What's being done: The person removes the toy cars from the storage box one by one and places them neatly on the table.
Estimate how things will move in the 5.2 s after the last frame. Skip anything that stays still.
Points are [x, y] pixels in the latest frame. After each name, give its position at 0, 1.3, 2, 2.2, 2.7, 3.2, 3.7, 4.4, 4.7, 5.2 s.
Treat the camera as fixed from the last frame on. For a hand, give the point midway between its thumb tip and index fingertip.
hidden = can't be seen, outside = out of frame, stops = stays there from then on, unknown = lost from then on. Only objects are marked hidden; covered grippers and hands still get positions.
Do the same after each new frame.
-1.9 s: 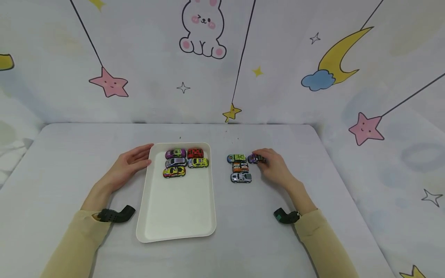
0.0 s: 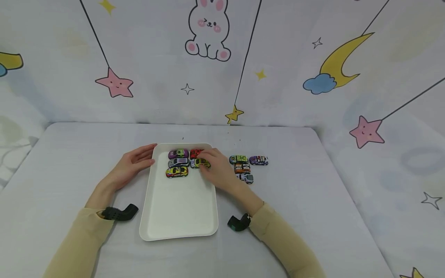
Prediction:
yellow and silver toy car: [200, 163] [200, 167] [199, 167] [200, 166] [201, 163] [212, 162] [225, 164] [248, 164] [257, 166] [260, 168]
right hand: [199, 162] [196, 168] [196, 168] [196, 167] [199, 164] [211, 163] [224, 164] [248, 164] [257, 166] [260, 169]

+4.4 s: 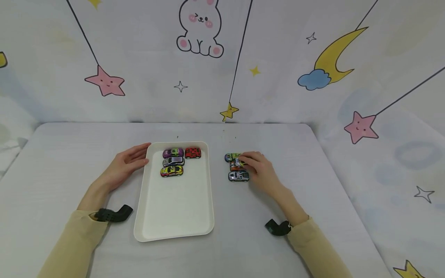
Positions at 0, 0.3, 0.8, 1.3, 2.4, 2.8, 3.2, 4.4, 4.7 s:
yellow and silver toy car: [243, 162] [253, 164] [256, 166] stops
right hand: [243, 162] [253, 164] [255, 167] [256, 167] [245, 162] [223, 164] [202, 158] [192, 158] [192, 159]

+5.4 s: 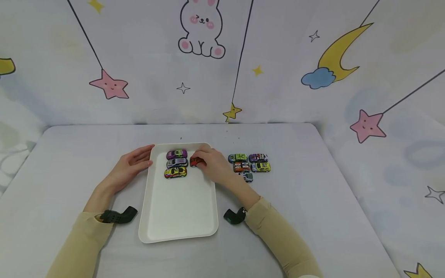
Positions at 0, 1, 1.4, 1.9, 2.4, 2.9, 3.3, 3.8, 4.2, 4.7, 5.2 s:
red toy car: [197, 161] [208, 163] [215, 166] [230, 169] [246, 172] [259, 174] [261, 176] stops
right hand: [195, 161] [206, 163] [215, 167] [230, 170] [246, 173] [260, 174] [262, 176] [262, 177] [262, 176] [263, 175] [265, 167]

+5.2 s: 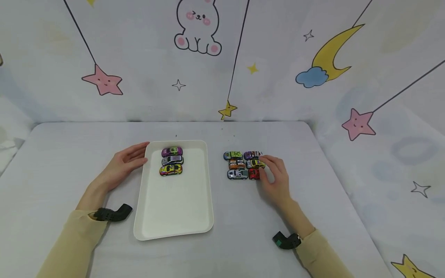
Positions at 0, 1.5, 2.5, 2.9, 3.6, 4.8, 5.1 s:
yellow toy car with red trim: [171, 169] [170, 171] [174, 173] [177, 174] [195, 165] [219, 161] [229, 155]
right hand: [261, 164] [174, 172] [176, 173] [179, 174] [198, 168] [223, 161] [233, 155]

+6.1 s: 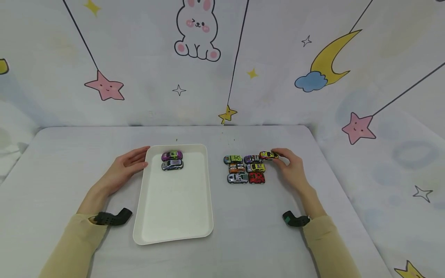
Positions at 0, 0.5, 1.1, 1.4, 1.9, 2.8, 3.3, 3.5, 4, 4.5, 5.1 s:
right hand: [274, 155] [277, 157] [276, 158] [276, 158] [277, 159] [248, 159] [196, 169] [182, 170] [176, 167] [178, 169] [180, 168]

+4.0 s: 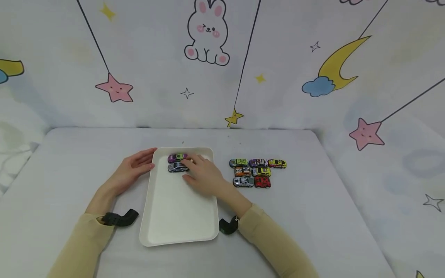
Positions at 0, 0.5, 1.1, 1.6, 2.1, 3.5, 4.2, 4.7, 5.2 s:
silver toy car with dark windows: [179, 167] [180, 169] [182, 167] [195, 165] [224, 164] [282, 168] stops
right hand: [182, 169] [184, 171] [186, 170] [201, 168] [230, 166] [289, 170] stops

